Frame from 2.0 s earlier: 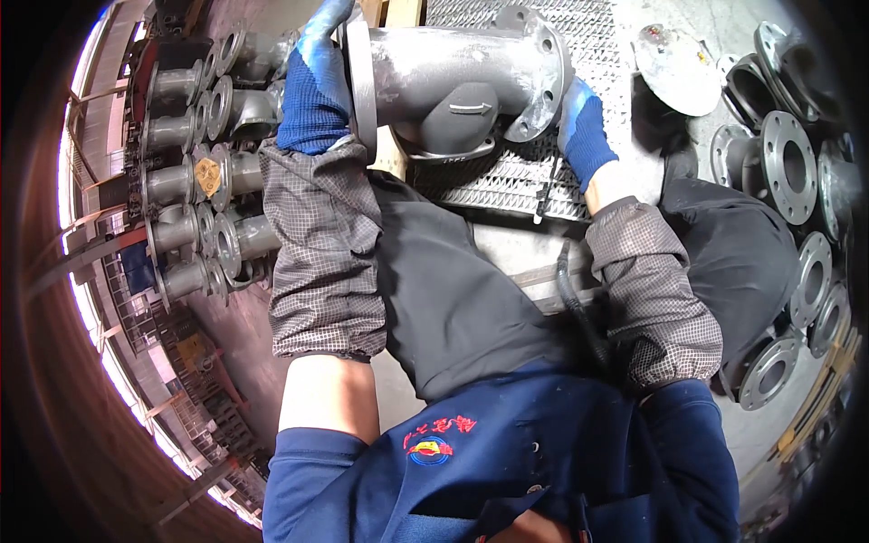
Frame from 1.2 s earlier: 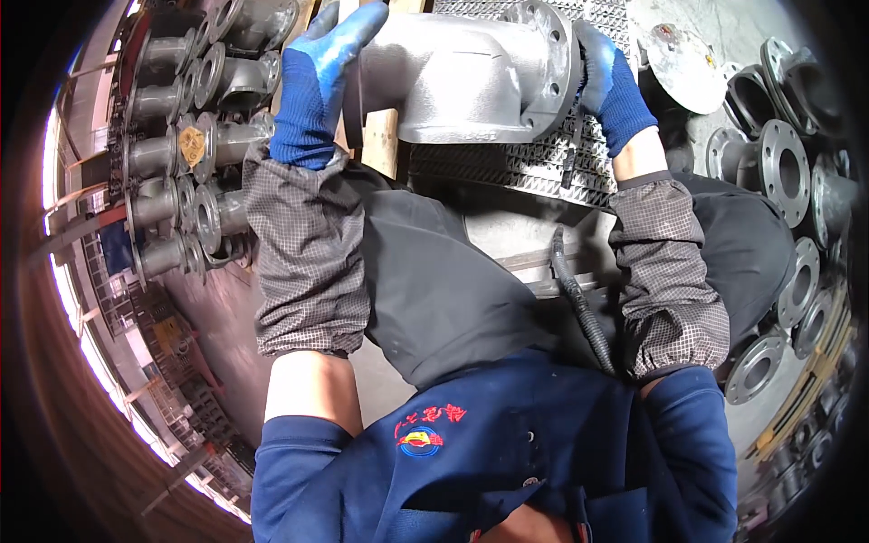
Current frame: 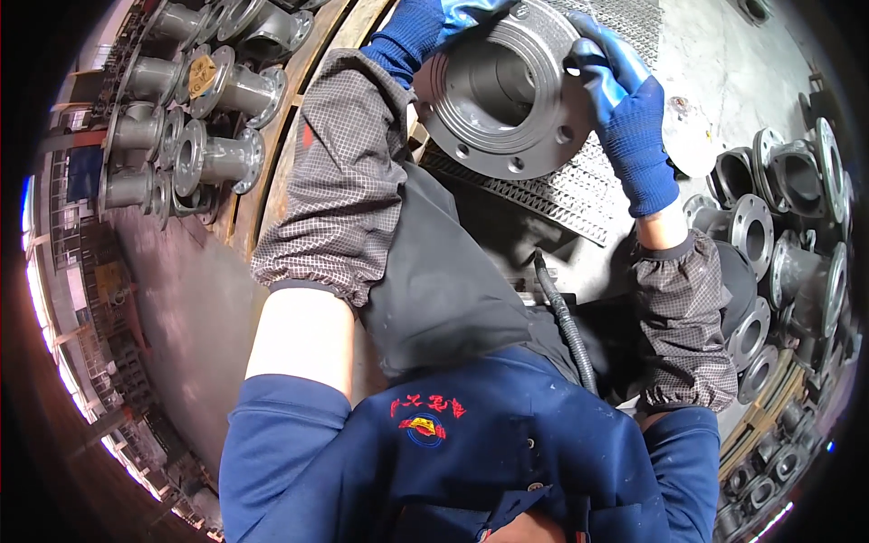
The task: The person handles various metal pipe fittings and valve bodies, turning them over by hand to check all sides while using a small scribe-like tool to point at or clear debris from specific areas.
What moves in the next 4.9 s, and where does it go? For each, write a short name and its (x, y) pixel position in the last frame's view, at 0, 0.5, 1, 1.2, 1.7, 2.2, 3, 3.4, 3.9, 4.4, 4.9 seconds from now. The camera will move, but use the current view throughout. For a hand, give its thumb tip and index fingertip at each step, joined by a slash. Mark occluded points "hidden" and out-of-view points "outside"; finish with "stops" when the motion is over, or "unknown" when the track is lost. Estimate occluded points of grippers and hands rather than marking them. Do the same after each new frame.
gray flanged valve body: (500, 88) (547, 99) (551, 155) (563, 137) (550, 37) (538, 52) (455, 111) (477, 136) (555, 94) (561, 69) (364, 93)
thin flat metal scraper tool: hidden (637, 163) (660, 155) (667, 108) (604, 149) (643, 60) (572, 97) (617, 98) (657, 71) (661, 67) (487, 77)
left hand: (496, 4)/outside (480, 34)/(490, 14) (543, 136)/(540, 96) (567, 89)/(555, 59) outside (448, 32)/(464, 46) (380, 126)/(391, 108) (413, 105)/(407, 74) (500, 61)/(485, 53) (511, 2)/(505, 3) (291, 74)/(309, 85)
right hand: (598, 66)/(581, 21) (641, 123)/(627, 115) (651, 130)/(645, 116) (649, 96)/(644, 84) (641, 79)/(626, 80) (616, 45)/(607, 41) (539, 93)/(540, 52) (574, 98)/(567, 69) (633, 55)/(624, 66) (646, 51)/(644, 36) (419, 28)/(418, 21)

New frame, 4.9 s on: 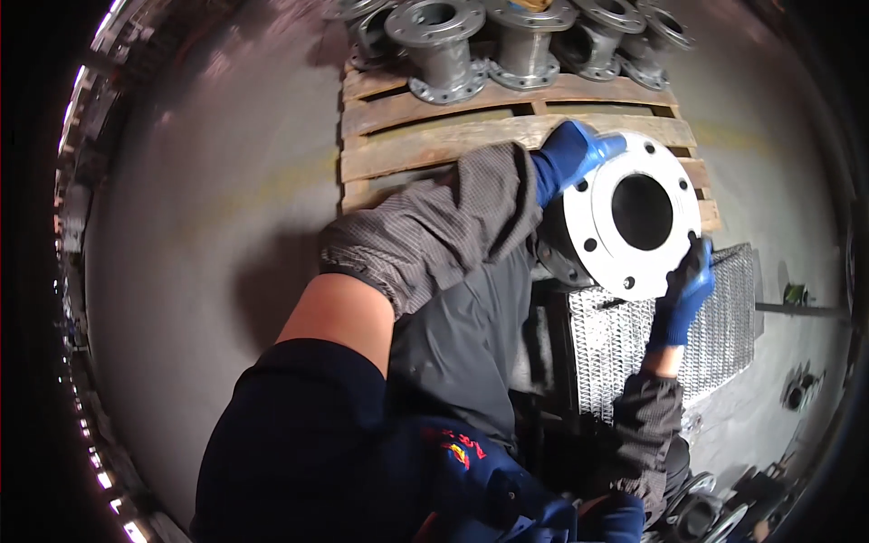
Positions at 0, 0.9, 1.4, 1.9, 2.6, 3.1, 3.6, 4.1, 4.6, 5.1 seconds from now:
gray flanged valve body: (622, 217) (389, 82) (325, 96) (328, 50) (346, 55) (381, 82) stops
gray flanged valve body: (583, 528) (583, 528) (583, 528) (583, 528) (583, 528) (583, 528) (583, 528) (583, 528) (583, 528) (570, 507)
thin flat metal scraper tool: (668, 308) (465, 104) (416, 110) (488, 157) (560, 357) (586, 477) (606, 501) (650, 521) outside outside
left hand: (625, 145)/(611, 158) (404, 77)/(379, 43) (333, 94)/(327, 85) (355, 47)/(345, 40) (349, 62)/(354, 34) (371, 99)/(336, 72) (631, 177)/(623, 188) (619, 394)/(622, 384) (565, 510)/(587, 516) (556, 508)/(553, 504)
right hand: (695, 252)/(694, 236) (451, 94)/(464, 88) (407, 114)/(409, 95) (467, 123)/(463, 111) (588, 207)/(584, 190) (614, 461)/(600, 435) (570, 477)/(588, 465) (651, 516)/(621, 487) outside outside

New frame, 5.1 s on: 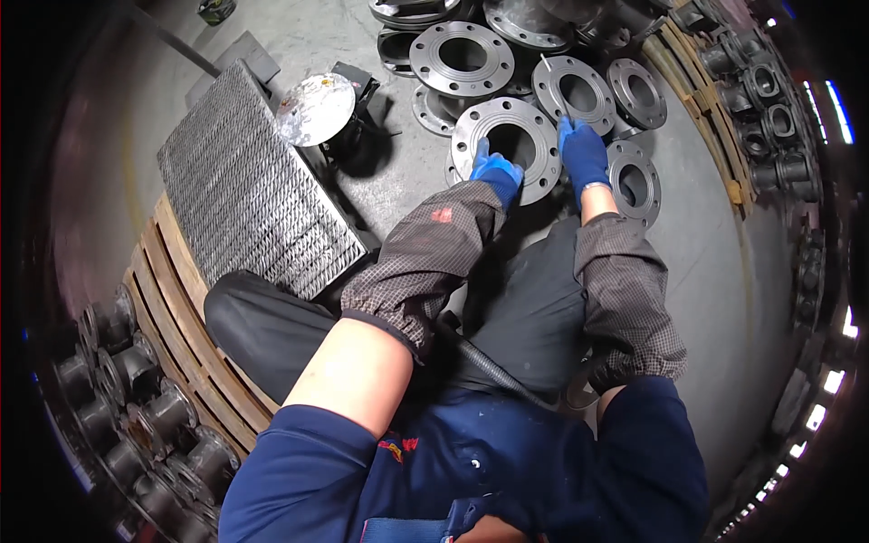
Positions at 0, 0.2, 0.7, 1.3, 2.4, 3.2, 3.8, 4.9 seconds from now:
gray flanged valve body: (504, 152) (489, 162) (463, 164) (347, 189) (241, 211) (215, 265) (215, 265) (213, 237)
thin flat metal scraper tool: (562, 106) (544, 125) (523, 95) (473, 43) (222, 130) (188, 144) (275, 147) (209, 122)
left hand: (507, 178)/(506, 180) (492, 196)/(493, 193) (417, 162)/(434, 165) (267, 210)/(293, 199) (197, 307)/(214, 296) (163, 305)/(175, 292) (152, 284)/(167, 262) (147, 269)/(158, 246)
right hand: (562, 117)/(568, 125) (541, 129)/(548, 134) (509, 120)/(508, 129) (429, 88)/(424, 98) (230, 143)/(229, 136) (187, 163)/(182, 172) (248, 143)/(264, 181) (207, 152)/(212, 145)

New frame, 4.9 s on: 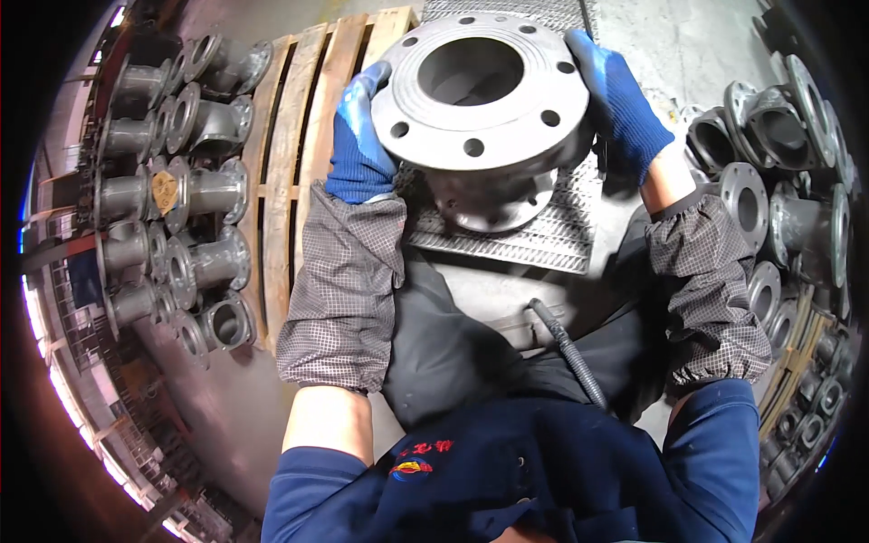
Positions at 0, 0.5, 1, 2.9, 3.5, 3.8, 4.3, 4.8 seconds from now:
gray flanged valve body: (479, 119) (408, 175) (505, 205) (423, 135) (414, 209) (436, 211) (473, 195) (474, 164)
thin flat metal scraper tool: (591, 34) (623, 82) (658, 151) (544, 127) (531, 179) (553, 156) (571, 126) (577, 167)
left hand: (371, 69)/(403, 60) (328, 190)/(349, 177) (409, 160)/(410, 144) (341, 146)/(329, 101) (290, 189)/(331, 171) (312, 186)/(341, 165) (440, 236)/(424, 181) (422, 148)/(425, 105)
right hand: (563, 53)/(563, 48) (462, 87)/(467, 83) (624, 172)/(614, 140) (521, 129)/(510, 120) (506, 134)/(479, 148) (534, 122)/(507, 140) (551, 108)/(548, 123) (564, 167)/(549, 170)

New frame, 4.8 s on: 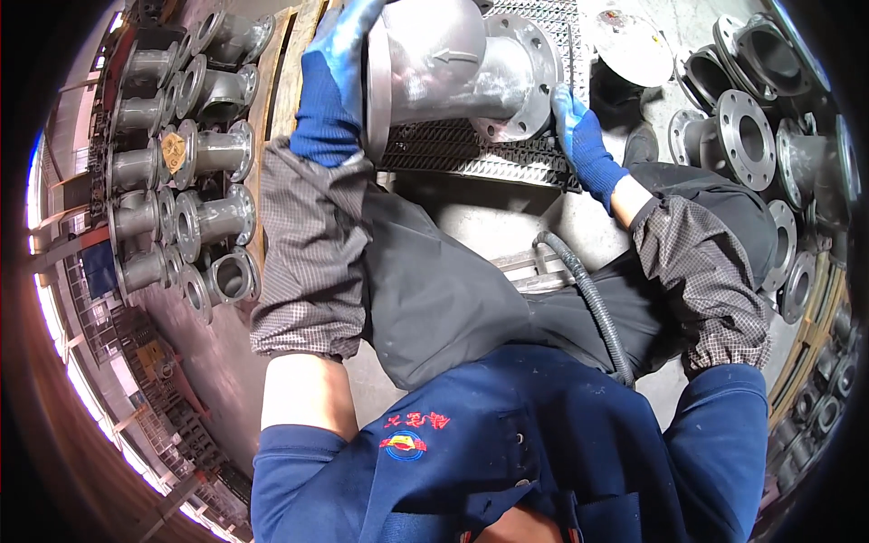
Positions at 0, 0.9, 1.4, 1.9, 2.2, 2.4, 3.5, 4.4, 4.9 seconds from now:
gray flanged valve body: (459, 71) (464, 102) (460, 97) (473, 95) (477, 95) (472, 95) (470, 89) stops
thin flat metal scraper tool: (572, 88) (602, 93) (650, 44) (562, 98) (530, 200) (545, 225) (437, 126) (626, 155) (607, 146)
pneumatic pencil grinder with hose: (547, 240) (547, 240) (547, 240) (547, 240) (547, 240) (560, 249) (427, 165) (576, 115) (570, 117)
left hand: (398, 38)/outside (375, 91)/(382, 51) (404, 88)/(410, 44) (406, 85)/(411, 33) (410, 79)/(413, 37) (427, 92)/(368, 38) (395, 128)/(405, 84) (415, 117)/(373, 63) (431, 122)/(381, 66)
right hand: (557, 85)/(546, 96) (584, 75)/(572, 89) (621, 36)/(597, 40) (558, 130)/(554, 122) (543, 216)/(550, 208) (555, 243)/(566, 238) (438, 198)/(432, 182) (600, 144)/(557, 154) (589, 124)/(553, 139)

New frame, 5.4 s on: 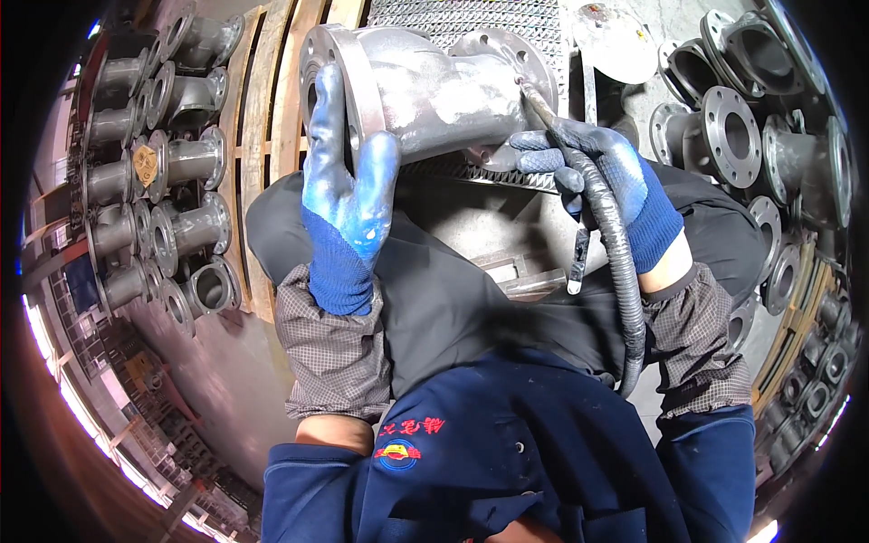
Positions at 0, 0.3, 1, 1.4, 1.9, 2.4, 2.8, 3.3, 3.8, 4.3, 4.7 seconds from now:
gray flanged valve body: (428, 95) (431, 95) (442, 102) (440, 102) (427, 86) (424, 34) (412, 86) (428, 111) (450, 105) (460, 108) (460, 88)
thin flat metal scraper tool: (588, 149) (589, 155) (433, 156) (399, 216) (626, 118) (549, 94) (562, 120) (627, 212) (581, 188) (569, 169) (604, 154)
pneumatic pencil grinder with hose: (546, 114) (549, 115) (340, 165) (345, 176) (608, 144) (540, 215) stops
left hand: (388, 135)/(332, 76) (384, 129)/(333, 71) (242, 185)/(338, 91) (306, 125)/(331, 76) (341, 72)/(348, 30) (399, 67)/outside (350, 135)/(296, 67) (360, 178)/(304, 103) (384, 186)/(334, 90) (403, 200)/(350, 105) (379, 117)/(350, 34)
right hand: (579, 123)/(540, 140) (575, 117)/(534, 139) (421, 228)/(378, 251) (405, 211)/(417, 200) (615, 126)/(610, 131) (534, 67)/(521, 67) (540, 108)/(526, 105) (612, 168)/(581, 170) (574, 205)/(577, 162) (570, 192)/(566, 158) (607, 143)/(618, 106)

